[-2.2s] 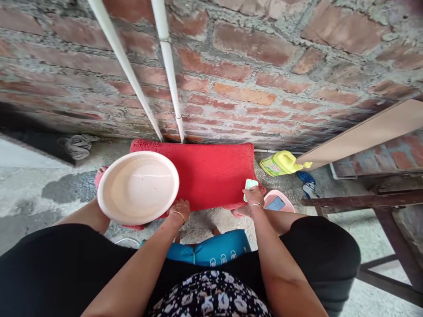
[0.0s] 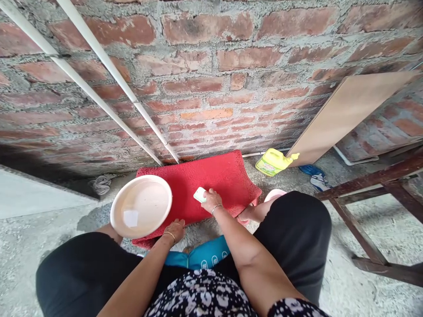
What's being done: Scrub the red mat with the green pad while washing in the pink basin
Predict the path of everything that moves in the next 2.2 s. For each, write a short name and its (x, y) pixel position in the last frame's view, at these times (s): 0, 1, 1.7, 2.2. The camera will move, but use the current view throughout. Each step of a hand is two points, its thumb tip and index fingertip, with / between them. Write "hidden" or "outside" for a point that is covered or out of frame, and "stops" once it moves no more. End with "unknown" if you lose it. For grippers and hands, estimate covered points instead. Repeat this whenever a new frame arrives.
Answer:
pale green scrubbing pad: (200, 195) (189, 191) (225, 193) (245, 197)
left hand: (182, 229)/(183, 226) (185, 225)/(182, 217) stops
right hand: (204, 204)/(203, 197) (192, 200)/(193, 193) (219, 201)/(224, 197) (239, 200)/(245, 200)

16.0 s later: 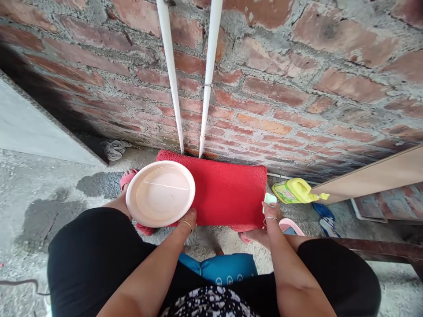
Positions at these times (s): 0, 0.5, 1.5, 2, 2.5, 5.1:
pale green scrubbing pad: (270, 201) (203, 198) (262, 207) (239, 194) (242, 203) hidden
left hand: (193, 224)/(193, 215) (193, 225)/(193, 213) (193, 230)/(194, 219) (196, 244)/(198, 233) (191, 223)/(194, 206) (180, 202)/(168, 180)
right hand: (263, 202)/(268, 203) (202, 208)/(204, 202) (256, 210)/(263, 210) (237, 201)/(241, 197) (238, 209)/(242, 207) unknown

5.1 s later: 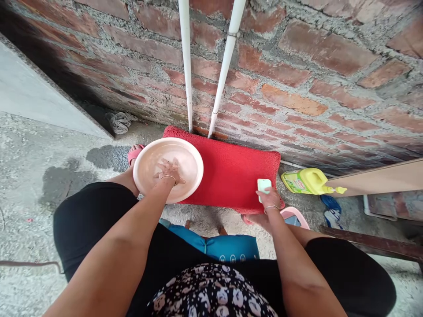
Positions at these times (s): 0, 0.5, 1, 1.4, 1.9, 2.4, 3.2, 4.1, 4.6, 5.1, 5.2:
pale green scrubbing pad: hidden (206, 179) (269, 197) (244, 198) (246, 188) (249, 197) (208, 171) (255, 191) (229, 169) (277, 188) (277, 185)

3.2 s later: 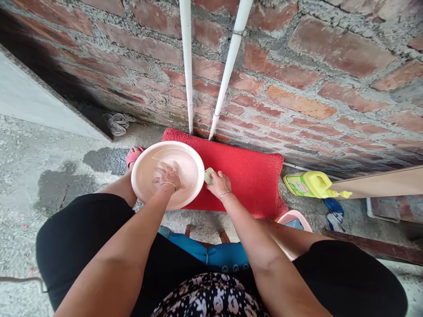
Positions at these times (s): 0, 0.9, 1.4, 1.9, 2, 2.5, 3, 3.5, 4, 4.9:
pale green scrubbing pad: (210, 175) (257, 195) (231, 173) (281, 192) (280, 189) (251, 167) (240, 169) (233, 165) (245, 165) (274, 169)
right hand: (209, 185)/(212, 177) (253, 202)/(258, 197) (229, 182)/(233, 176) (272, 192)/(279, 192) (271, 189)/(278, 189) (245, 173)/(250, 169) (233, 172)/(239, 170) (228, 171)/(232, 167) (238, 169)/(244, 166) (265, 168)/(271, 168)

